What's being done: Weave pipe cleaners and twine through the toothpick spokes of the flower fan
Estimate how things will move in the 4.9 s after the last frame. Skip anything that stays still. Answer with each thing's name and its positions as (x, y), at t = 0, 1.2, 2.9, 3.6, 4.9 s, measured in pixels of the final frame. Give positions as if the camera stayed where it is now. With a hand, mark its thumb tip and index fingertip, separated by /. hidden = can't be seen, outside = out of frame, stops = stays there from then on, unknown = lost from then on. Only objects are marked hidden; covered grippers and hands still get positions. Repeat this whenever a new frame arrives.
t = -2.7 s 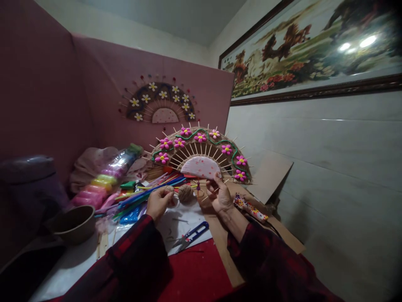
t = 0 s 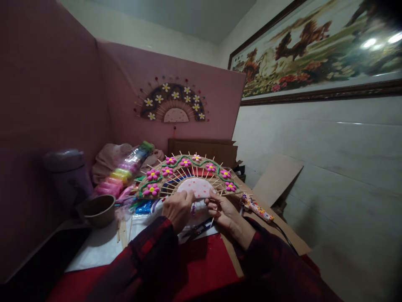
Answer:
pink flower fan with toothpick spokes: (192, 176) (206, 168) (189, 187) (185, 185) (185, 185)
left hand: (194, 198)/(190, 198) (190, 189)/(186, 199) (201, 217)/(193, 220) (176, 179)/(196, 187) (210, 208)/(207, 212)
right hand: (207, 192)/(211, 195) (217, 185)/(221, 189) (221, 169)/(222, 166) (197, 197)/(198, 201) (202, 195)/(208, 200)

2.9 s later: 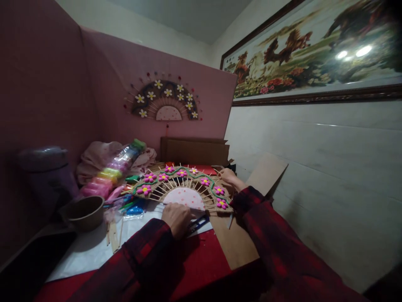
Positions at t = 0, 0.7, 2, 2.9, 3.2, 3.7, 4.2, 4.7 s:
left hand: (195, 215)/(187, 219) (170, 178)/(190, 185) (205, 204)/(201, 209) (195, 193)/(194, 195) (192, 190)/(193, 195) (185, 183)/(193, 192) (186, 187)/(188, 192) (201, 200)/(194, 208)
right hand: (214, 167)/(215, 164) (191, 195)/(192, 199) (197, 192)/(203, 197) (196, 197)/(197, 203) (205, 187)/(207, 193) (200, 199)/(201, 204) (202, 199)/(203, 206) (199, 210)/(195, 207)

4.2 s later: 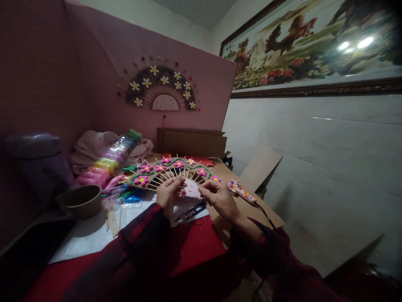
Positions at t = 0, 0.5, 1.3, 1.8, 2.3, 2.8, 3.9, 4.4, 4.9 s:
left hand: (184, 176)/(185, 181) (198, 187)/(191, 196) (196, 186)/(196, 196) (184, 177)/(182, 187) (186, 179)/(180, 185) (183, 174)/(182, 196) (185, 170)/(179, 177) unknown
right hand: (199, 187)/(200, 193) (196, 197)/(192, 195) (197, 189)/(191, 191) (185, 181)/(180, 179) (183, 179)/(178, 179) (180, 183)/(183, 188) outside unknown

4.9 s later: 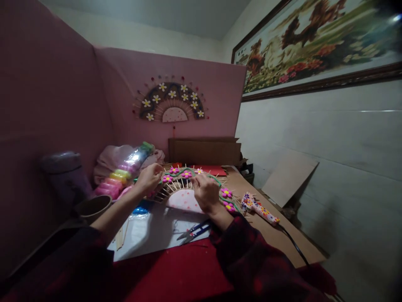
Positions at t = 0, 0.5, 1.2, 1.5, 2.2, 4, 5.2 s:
pink flower fan with toothpick spokes: (185, 185) (184, 186) (182, 185) (185, 184) (190, 170) stops
bundle of colorful pipe cleaners: (125, 206) (125, 206) (125, 206) (125, 206) (149, 188) (138, 160) (120, 136)
right hand: (190, 176)/(192, 181) (181, 214)/(178, 187) (186, 201)/(180, 185) (188, 198)/(186, 184) (196, 186)/(196, 173) stops

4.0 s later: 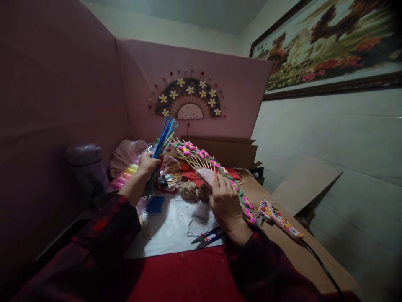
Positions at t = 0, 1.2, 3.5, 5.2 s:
pink flower fan with toothpick spokes: (208, 169) (207, 169) (195, 191) (195, 191)
bundle of colorful pipe cleaners: (155, 157) (139, 131) (137, 128) hidden
left hand: (162, 162)/(160, 159) (147, 139)/(142, 136) (145, 135)/(140, 135) unknown
right hand: (214, 186)/(214, 173) (213, 188)/(214, 173) (175, 187)/(174, 190) (198, 191)/(205, 169)

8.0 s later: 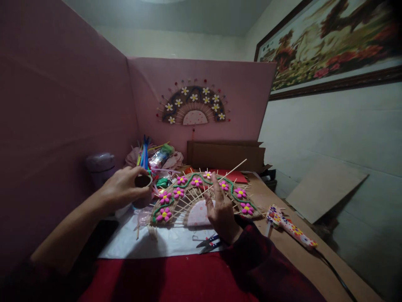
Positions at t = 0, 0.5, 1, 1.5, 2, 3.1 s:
small brown bowl: (143, 188) (197, 152) (201, 159) (196, 161) hidden hidden
long wooden skewer: (214, 184) (202, 194) (204, 190) (205, 188) (205, 189) (200, 195)
left hand: (150, 185)/(149, 179) (203, 149)/(201, 144) (208, 155)/(205, 152) (202, 161)/(200, 155) (207, 165)/(205, 159) (204, 159)/(203, 158)
right hand: (206, 195)/(214, 175) (199, 207)/(200, 184) (199, 206)/(200, 183) (197, 204)/(199, 184) (198, 204)/(199, 184) (204, 203)/(203, 180)

